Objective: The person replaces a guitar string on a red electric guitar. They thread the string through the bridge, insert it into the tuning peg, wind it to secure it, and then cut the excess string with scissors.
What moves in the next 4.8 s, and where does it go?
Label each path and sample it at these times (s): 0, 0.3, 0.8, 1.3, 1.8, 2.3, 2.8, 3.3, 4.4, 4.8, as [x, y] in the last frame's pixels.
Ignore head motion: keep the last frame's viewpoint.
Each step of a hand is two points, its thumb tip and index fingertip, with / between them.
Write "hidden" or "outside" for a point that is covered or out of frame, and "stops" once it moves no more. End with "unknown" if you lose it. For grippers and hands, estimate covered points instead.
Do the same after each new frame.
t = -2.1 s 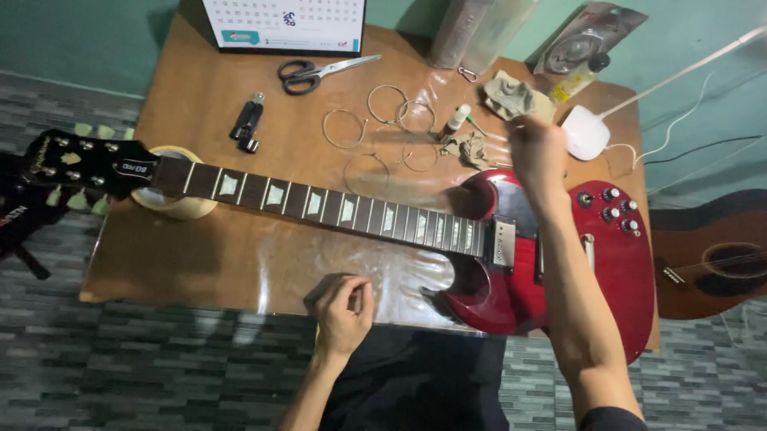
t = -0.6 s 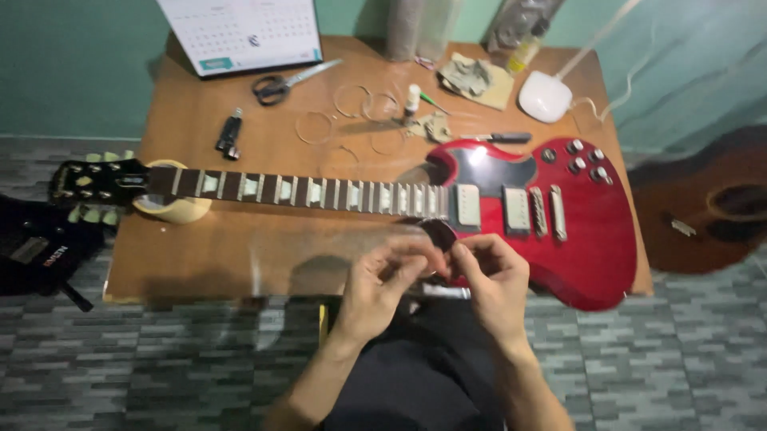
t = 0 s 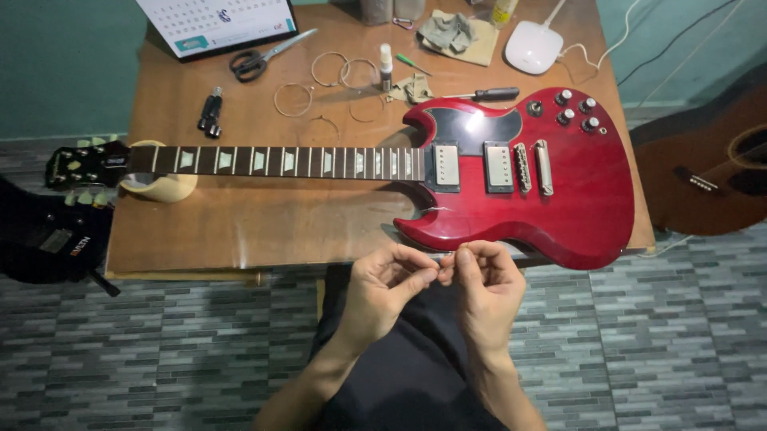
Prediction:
thin metal guitar string: [436, 263] [430, 263] [417, 265] [406, 267] [392, 263] [401, 260] [401, 270] [394, 273] [405, 271] [414, 263]
left hand: [439, 273]/[434, 260] [427, 257]/[416, 258] [398, 245]/[418, 260] [378, 233]/[402, 248] [357, 220]/[373, 236] [381, 234]/[395, 255] [361, 230]/[371, 249] [383, 252]/[386, 226] [399, 262]/[402, 254] [406, 257]/[410, 253]
right hand: [465, 249]/[465, 246] [451, 254]/[450, 253] [442, 250]/[437, 249] [433, 260]/[434, 246] [412, 264]/[414, 247] [411, 253]/[413, 243] [438, 258]/[432, 246] [421, 268]/[419, 258] [421, 267]/[422, 265] [439, 248]/[440, 248]

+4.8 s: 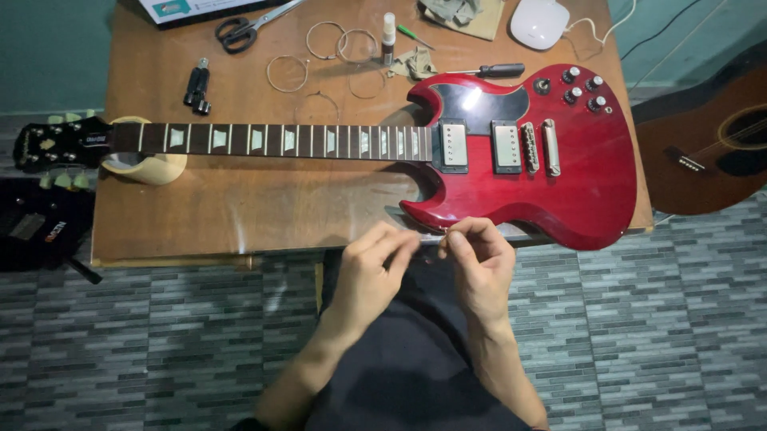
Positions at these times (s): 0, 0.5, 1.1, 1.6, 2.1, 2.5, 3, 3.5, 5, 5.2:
thin metal guitar string: [427, 247] [417, 243] [442, 248] [442, 243] [417, 255] [429, 247] [394, 223] [428, 240] [426, 270] [431, 266]
left hand: [420, 240]/[424, 236] [390, 228]/[390, 205] [392, 215]/[431, 221] [430, 232]/[438, 223] [341, 217]/[346, 203] [425, 252]/[417, 210] [360, 199]/[364, 227] [267, 225]/[263, 251] [430, 269]/[432, 241] [429, 259]/[432, 249]
right hand: [451, 231]/[452, 230] [447, 228]/[447, 222] [472, 217]/[475, 214] [459, 221]/[461, 216] [490, 214]/[493, 209] [469, 222]/[474, 211] [458, 253]/[410, 278] [594, 234]/[580, 240] [456, 249]/[444, 252] [457, 249]/[442, 255]

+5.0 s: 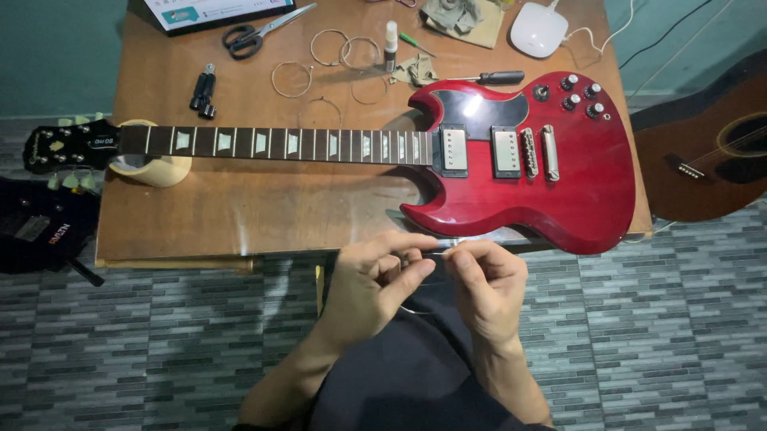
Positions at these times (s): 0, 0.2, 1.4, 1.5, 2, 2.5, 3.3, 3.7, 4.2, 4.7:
thin metal guitar string: [429, 269] [435, 264] [451, 329] [448, 332] [427, 266] [412, 282] [419, 280] [423, 274] [579, 223] [547, 194]
left hand: [433, 268]/[435, 240] [433, 257]/[435, 247] [427, 275]/[437, 271] [432, 272]/[430, 264] [419, 245]/[395, 210] [410, 252]/[421, 264] [418, 262]/[417, 260] [389, 266]/[397, 271] [340, 262]/[349, 273] [481, 374]/[503, 378]
right hand: [459, 249]/[447, 252] [460, 249]/[445, 255] [446, 249]/[443, 271] [439, 250]/[443, 267] [433, 240]/[431, 231] [424, 261]/[422, 262] [443, 256]/[437, 256] [494, 223]/[470, 219] [637, 184]/[636, 187] [570, 138]/[563, 139]

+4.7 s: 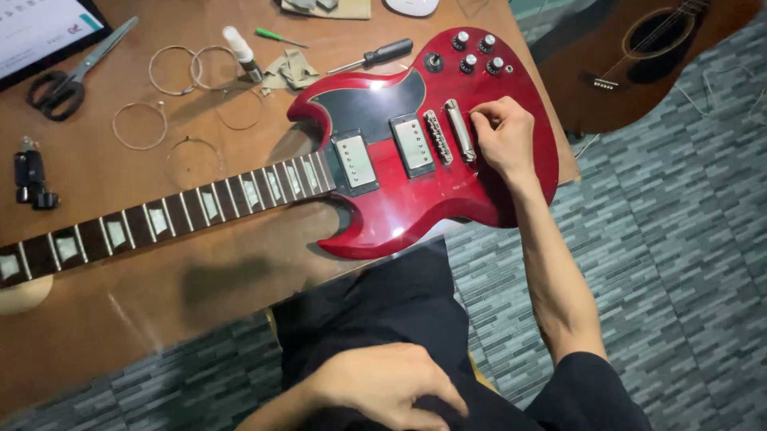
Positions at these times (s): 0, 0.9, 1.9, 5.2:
left hand: [442, 428]/[466, 416] [433, 120]/[438, 115] [433, 123]/[438, 115] unknown
right hand: [475, 111]/[470, 114] [471, 115]/[467, 110] [464, 112]/[462, 97] [420, 109]/[412, 92]

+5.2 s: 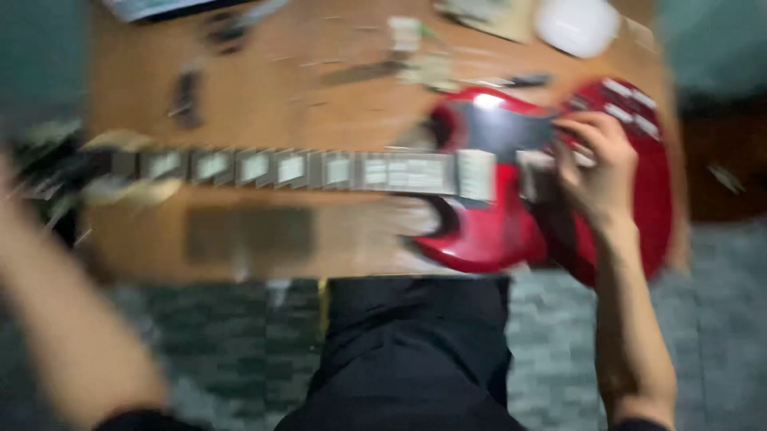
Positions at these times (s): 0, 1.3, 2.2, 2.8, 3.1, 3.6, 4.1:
right hand: [550, 143]/[550, 125] [90, 139]/[95, 139] [95, 137]/[93, 137] [83, 129]/[84, 133] [79, 133]/[80, 133] [89, 131]/[86, 119] [98, 134]/[97, 134]

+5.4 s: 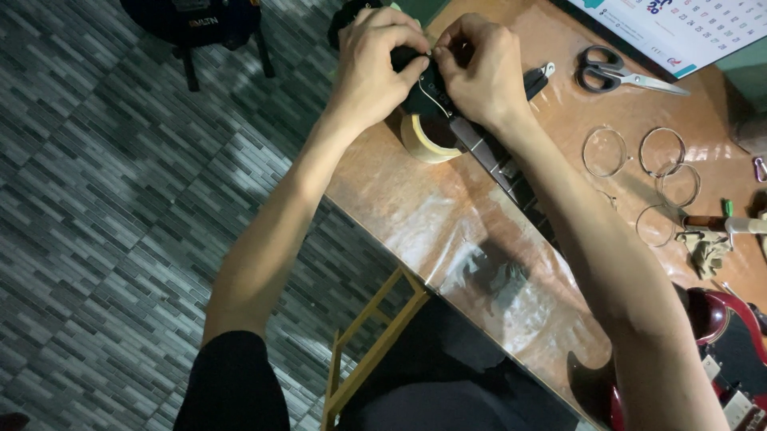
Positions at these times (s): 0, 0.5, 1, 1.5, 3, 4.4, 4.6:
left hand: [426, 60]/[426, 51] [429, 55]/[428, 49] [430, 55]/[432, 48] [434, 59]/[436, 42] [502, 61]/[514, 52] [564, 126]/[564, 122] [566, 124]/[570, 124]
right hand: [443, 49]/[441, 53] [438, 50]/[439, 55] [446, 65]/[441, 59] [452, 53]/[442, 52] [554, 59]/[537, 45] [587, 126]/[577, 125] [596, 130]/[581, 125]

